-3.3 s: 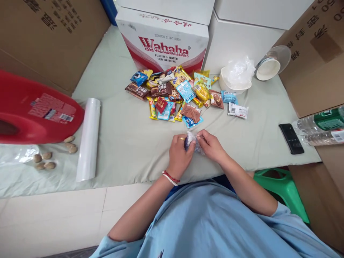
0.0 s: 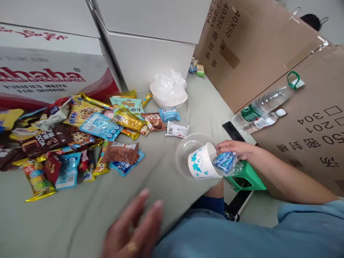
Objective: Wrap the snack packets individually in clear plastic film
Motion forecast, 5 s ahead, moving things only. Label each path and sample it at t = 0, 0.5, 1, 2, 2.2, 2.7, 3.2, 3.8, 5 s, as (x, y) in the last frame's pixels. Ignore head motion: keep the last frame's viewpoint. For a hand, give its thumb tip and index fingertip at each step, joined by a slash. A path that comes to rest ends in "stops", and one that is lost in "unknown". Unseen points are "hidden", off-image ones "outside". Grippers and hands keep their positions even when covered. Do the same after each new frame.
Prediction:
blue cookie packet: (226, 162) (237, 161) (221, 164) (181, 174) (181, 174) (181, 174) (184, 163) (188, 165) (188, 165)
white paper cup: (204, 162) (184, 160) (173, 181) (147, 192) (146, 195) (124, 197) (133, 197) (187, 153) (209, 42)
clear plastic bowl: (196, 156) (193, 164) stops
small piece of clear film: (232, 168) (243, 168) (221, 144) (184, 103) (175, 89) hidden hidden hidden hidden
left hand: (163, 211)/(181, 203) (178, 182)/(185, 182) (169, 209)/(181, 204) (149, 223)/(150, 209) (145, 226)/(154, 215) (124, 235)/(125, 237) (134, 238)/(138, 241) (185, 189)/(192, 187) unknown
right hand: (216, 154)/(219, 154) (233, 148)/(228, 149) (188, 160)/(185, 160) (190, 99)/(188, 98) (178, 93)/(176, 91) (183, 113)/(179, 113) (186, 169)/(181, 155) (217, 173)/(211, 172) (214, 47)/(217, 55)

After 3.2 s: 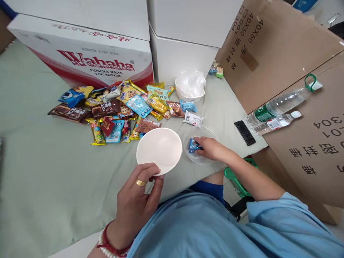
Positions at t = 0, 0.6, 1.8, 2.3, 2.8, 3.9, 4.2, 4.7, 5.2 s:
blue cookie packet: (195, 145) (197, 151) (197, 151) (197, 151) (220, 122) (215, 99) stops
white paper cup: (159, 150) (198, 131) (230, 47) (221, 59) stops
clear plastic bowl: (202, 145) (202, 145) (202, 145) (202, 145) (227, 123) (218, 99) stops
clear plastic film sheet: hidden hidden hidden hidden hidden hidden (195, 84) (168, 164) (163, 178)
left hand: (158, 173)/(162, 173) (197, 151)/(203, 150) unknown
right hand: (196, 151)/(193, 140) (224, 153)/(218, 152) (235, 51)/(237, 57) (212, 169)/(210, 156) (225, 132)/(223, 132) unknown

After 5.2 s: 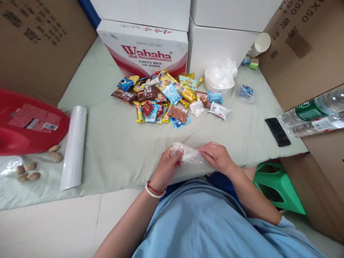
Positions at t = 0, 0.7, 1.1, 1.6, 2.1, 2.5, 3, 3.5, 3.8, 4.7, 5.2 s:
clear plastic film sheet: (188, 155) (188, 146) (185, 142) (182, 141) (178, 148) (175, 149) (184, 148) (188, 145) (187, 145) (181, 146) (182, 148)
left hand: (186, 150)/(181, 152) (171, 146)/(166, 145) (189, 154)/(190, 155) (187, 153)/(189, 154) (150, 159)/(147, 162) (149, 156)/(145, 160) (155, 164)/(157, 162) (179, 161)/(182, 160) (176, 154)/(178, 154) (172, 164)/(176, 165) (168, 167)/(176, 163)
right hand: (201, 153)/(196, 154) (202, 142)/(205, 147) (200, 145)/(198, 145) (197, 145)/(196, 142) (213, 151)/(211, 149) (194, 160)/(191, 157) (205, 159)/(197, 163) (212, 159)/(208, 159) (212, 159)/(207, 159) (193, 154)/(191, 157) (198, 138)/(202, 140)

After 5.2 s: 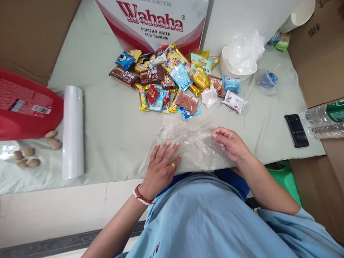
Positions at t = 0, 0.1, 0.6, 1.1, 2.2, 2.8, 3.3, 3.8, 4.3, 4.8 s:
clear plastic film sheet: (191, 143) (189, 145) (191, 138) (195, 140) (198, 146) (197, 148) (197, 141) (191, 142) (194, 148) (194, 148)
light brown snack pouch: (187, 102) (187, 102) (187, 102) (187, 102) (187, 102) (193, 100) stops
left hand: (175, 162)/(183, 158) (172, 165)/(180, 161) (175, 175)/(178, 164) (184, 134)/(186, 129) (170, 152)/(168, 136) (174, 158)/(178, 145) (165, 148)/(169, 135) (179, 152)/(176, 134) (185, 156)/(177, 134) (185, 156)/(178, 134)
right hand: (211, 135)/(214, 137) (216, 130)/(218, 131) (212, 135)/(205, 131) (203, 146)/(196, 139) (234, 162)/(233, 171) (197, 106)/(195, 96) (176, 176)/(170, 173) (190, 154)/(186, 152) (200, 80)/(200, 68) (167, 83)/(170, 71)

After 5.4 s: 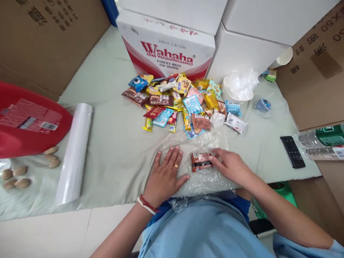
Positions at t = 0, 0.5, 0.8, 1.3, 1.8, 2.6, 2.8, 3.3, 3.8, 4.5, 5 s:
brown chocolate chip cookie packet: (202, 161) (207, 160) (199, 162) (194, 163) (194, 163) (194, 163) (194, 163) (194, 163) hidden hidden hidden
blue cookie packet: (138, 83) (138, 83) (138, 83) (135, 81) (181, 105) (201, 160) (201, 161) (202, 162) (198, 165) (203, 165) (203, 165)
left hand: (188, 175)/(183, 152) (190, 180)/(181, 152) (190, 180)/(182, 152) (190, 177)/(182, 151) (190, 176)/(182, 152) (189, 176)/(182, 151) (189, 176)/(183, 151) (189, 176)/(182, 152) (189, 176)/(182, 151) (166, 199)/(182, 192) (173, 185)/(174, 186)
right hand: (209, 155)/(207, 154) (207, 166)/(199, 154) (200, 167)/(194, 157) (146, 80)/(135, 75) (180, 106)/(180, 98) (198, 170)/(196, 152) (201, 169)/(197, 154) (202, 171)/(197, 156) (203, 170)/(195, 157) (225, 201)/(217, 185) (231, 176)/(223, 174)

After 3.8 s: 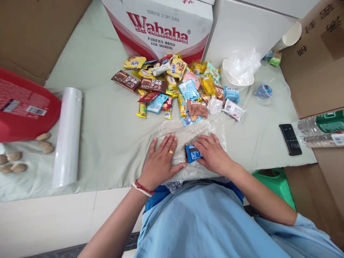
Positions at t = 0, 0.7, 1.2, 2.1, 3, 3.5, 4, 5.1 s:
clear plastic film sheet: (193, 154) (193, 154) (196, 152) (192, 145) (192, 145) (190, 151) (192, 153) (204, 148)
blue cookie packet: (194, 153) (199, 152) (199, 152) (199, 150) (199, 149) (193, 150) (195, 153) (203, 147)
left hand: (185, 163)/(178, 139) (162, 184)/(177, 177) (169, 170)/(170, 172) (195, 157)/(200, 148) (195, 158)/(199, 148) (194, 159)/(196, 162) (145, 138)/(151, 135) (196, 156)/(200, 149)
right hand: (199, 157)/(192, 145) (220, 185)/(212, 171) (226, 162)/(219, 160) (194, 127)/(192, 123) (196, 126)/(195, 127) (207, 157)/(203, 162) (197, 171)/(188, 156) (215, 143)/(215, 145)

